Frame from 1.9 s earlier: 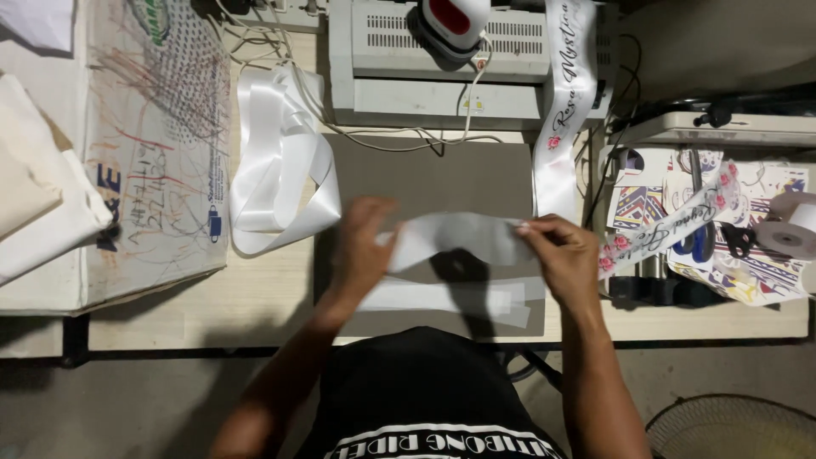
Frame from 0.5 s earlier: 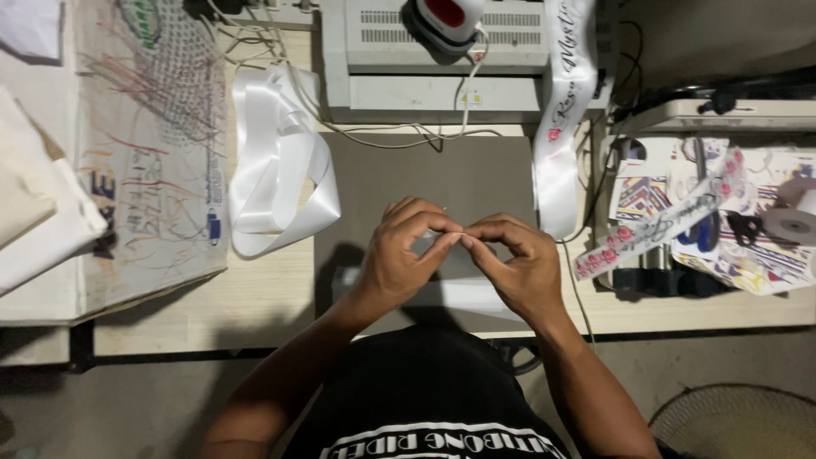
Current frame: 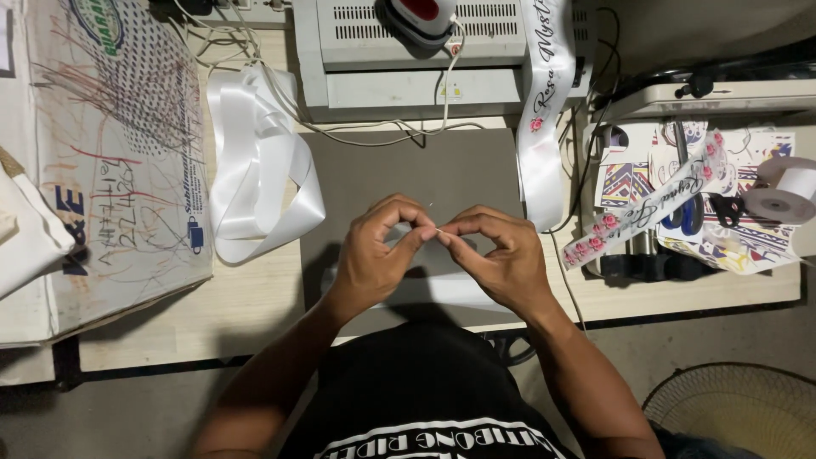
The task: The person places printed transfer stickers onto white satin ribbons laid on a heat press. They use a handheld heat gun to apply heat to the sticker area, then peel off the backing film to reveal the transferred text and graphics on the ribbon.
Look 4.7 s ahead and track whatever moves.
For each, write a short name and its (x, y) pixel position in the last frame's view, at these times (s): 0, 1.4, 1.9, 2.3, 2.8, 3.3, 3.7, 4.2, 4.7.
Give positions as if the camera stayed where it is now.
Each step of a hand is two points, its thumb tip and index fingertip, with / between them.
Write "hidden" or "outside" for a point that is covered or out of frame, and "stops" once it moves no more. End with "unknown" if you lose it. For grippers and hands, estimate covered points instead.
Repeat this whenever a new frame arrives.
white satin ribbon strip: (433, 242) (435, 244) (427, 232) (433, 223) (448, 215) (416, 217) (429, 247) (458, 241) (431, 247)
pile of white satin ribbons: (261, 166) (261, 166) (261, 166) (237, 166) (249, 167) stops
left hand: (432, 230)/(423, 229) (421, 232)/(418, 227) (341, 228)/(321, 199) (284, 209)/(261, 195) (422, 234)/(415, 202) (394, 207)/(398, 205) (386, 283)/(385, 263) (298, 271)/(296, 268) (279, 249)/(268, 240)
right hand: (446, 237)/(445, 232) (454, 250)/(460, 222) (483, 230)/(482, 224) (490, 219)/(490, 217) (485, 217)/(483, 213) (503, 218)/(469, 241) (518, 185)/(498, 173) (624, 208)/(617, 204) (598, 233)/(602, 227)

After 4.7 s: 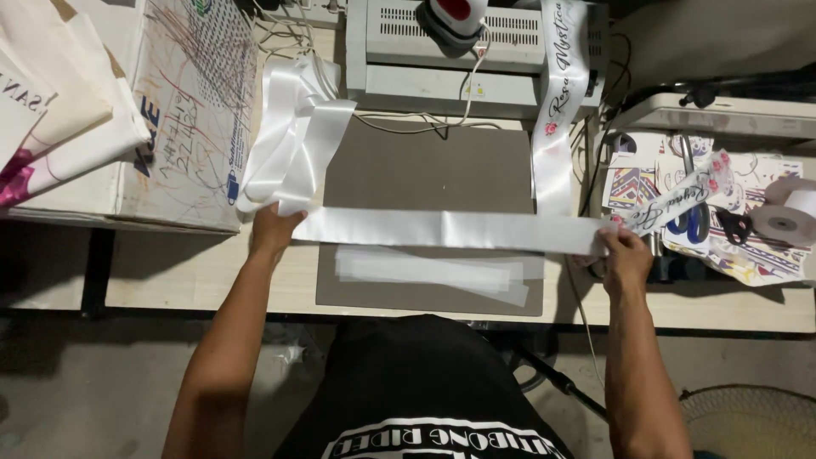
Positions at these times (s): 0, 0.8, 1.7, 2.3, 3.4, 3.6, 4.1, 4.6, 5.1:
left hand: (307, 215)/(296, 208) (293, 211)/(285, 208) (288, 213)/(281, 211) (284, 215)/(278, 210) (281, 215)/(279, 216) (300, 213)/(297, 224) (401, 227)/(390, 235) (379, 226)/(377, 223) (349, 197)/(336, 174)
right hand: (604, 231)/(608, 228) (589, 228)/(594, 231) (582, 229)/(597, 221) (588, 225)/(599, 225) (581, 214)/(593, 202) (547, 236)/(549, 221) unknown

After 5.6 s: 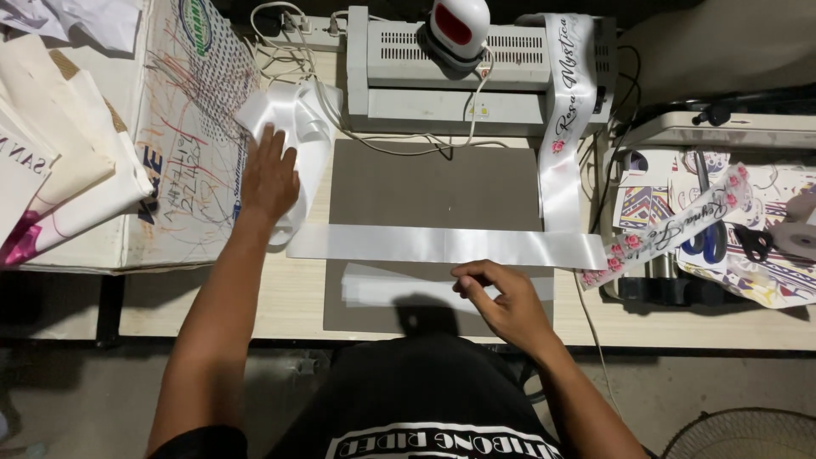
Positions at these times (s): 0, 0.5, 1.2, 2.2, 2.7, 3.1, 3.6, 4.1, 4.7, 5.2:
"Reyna Fe" transfer sticker: (669, 229) (669, 229) (669, 229) (669, 229) (684, 237) (676, 231) (701, 226) (500, 295) (449, 274) (444, 251)
left hand: (296, 170)/(291, 153) (328, 188)/(318, 167) (313, 208)/(311, 194) (403, 270)/(404, 255) (440, 293)/(439, 278) (449, 297)/(449, 284) (465, 297)/(463, 283) (449, 268)/(452, 267) (391, 266)/(391, 268) (385, 250)/(373, 253)
right hand: (463, 281)/(455, 273) (461, 277)/(455, 272) (464, 276)/(458, 271) (550, 261)/(552, 253) (677, 229)/(710, 241) (682, 228)/(714, 229) (706, 215)/(716, 220) (514, 299)/(507, 291) (503, 273)/(505, 278) (494, 251)/(502, 257)

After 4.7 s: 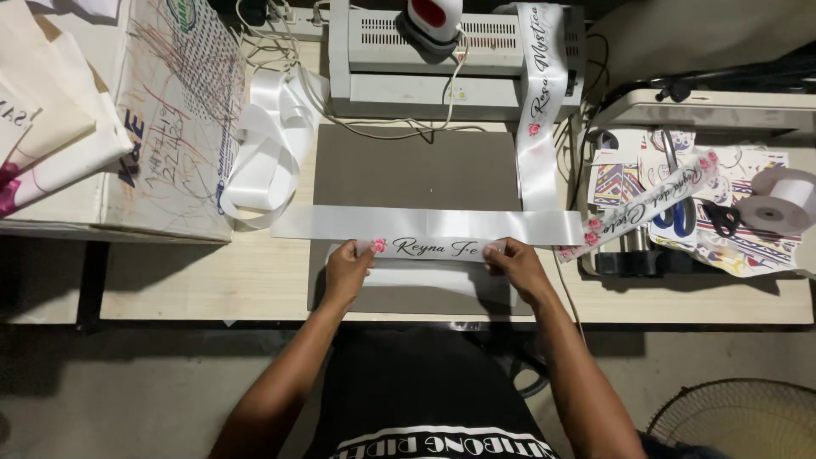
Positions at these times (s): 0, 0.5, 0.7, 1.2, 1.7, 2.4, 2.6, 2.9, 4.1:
"Reyna Fe" transfer sticker: (432, 249) (428, 230) stops
left hand: (376, 246)/(376, 249) (370, 232)/(358, 235) stops
right hand: (485, 249)/(487, 255) (476, 231)/(485, 238) (475, 228)/(486, 234) (472, 228)/(487, 236) (471, 229)/(486, 234) (471, 230)/(486, 237) (471, 230)/(486, 237) (470, 227)/(485, 232) (472, 230)/(490, 225)

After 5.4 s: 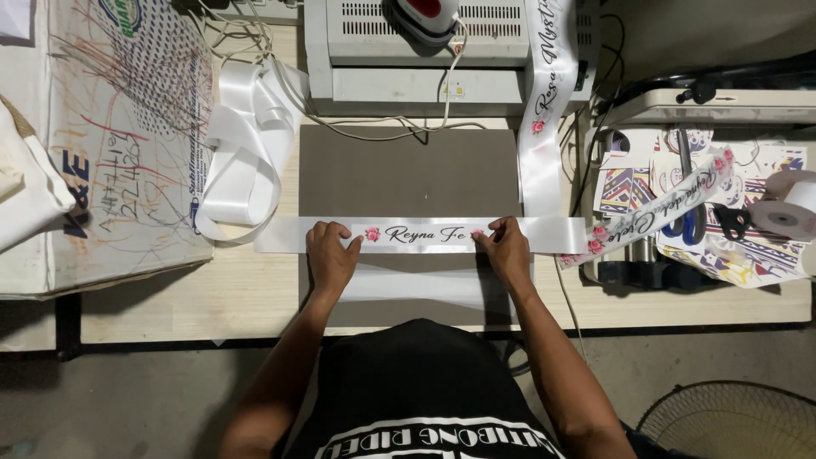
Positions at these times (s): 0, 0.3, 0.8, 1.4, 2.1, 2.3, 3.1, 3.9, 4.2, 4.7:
right hand: (473, 234)/(495, 229) (473, 234)/(495, 229) (476, 233)/(495, 229) (476, 232)/(495, 230) (475, 232)/(494, 229) (475, 233)/(494, 229) (476, 232)/(494, 230) (492, 225)/(493, 230) (498, 142)/(505, 145) outside

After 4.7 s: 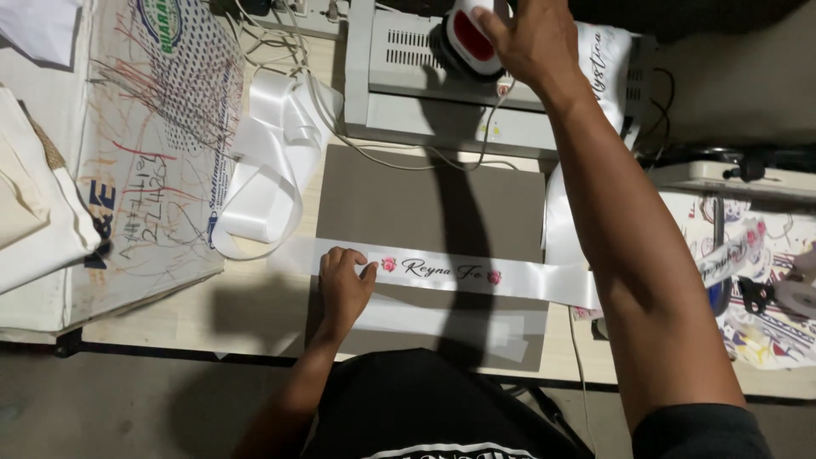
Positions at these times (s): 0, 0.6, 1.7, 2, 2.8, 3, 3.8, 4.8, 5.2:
"Reyna Fe" transfer sticker: (441, 270) (440, 274) (441, 285) stops
white and red mini heat iron: (479, 31) (503, 22) (545, 194) (481, 240) (451, 275) (447, 274) (486, 214) (482, 208) (460, 244)
left hand: (375, 265)/(362, 263) (375, 268)/(361, 264) (375, 268)/(361, 265) (373, 269)/(361, 266) (372, 271)/(360, 267) (372, 271)/(360, 267) (373, 272)/(359, 266) (384, 298)/(385, 271) (381, 296)/(377, 268)
right hand: (481, 17)/outside (499, 31)/(527, 14) (538, 224)/(564, 184) (488, 273)/(468, 237) (454, 303)/(442, 269) (449, 299)/(440, 265) (478, 235)/(481, 202) (478, 229)/(481, 193) (454, 263)/(454, 234)

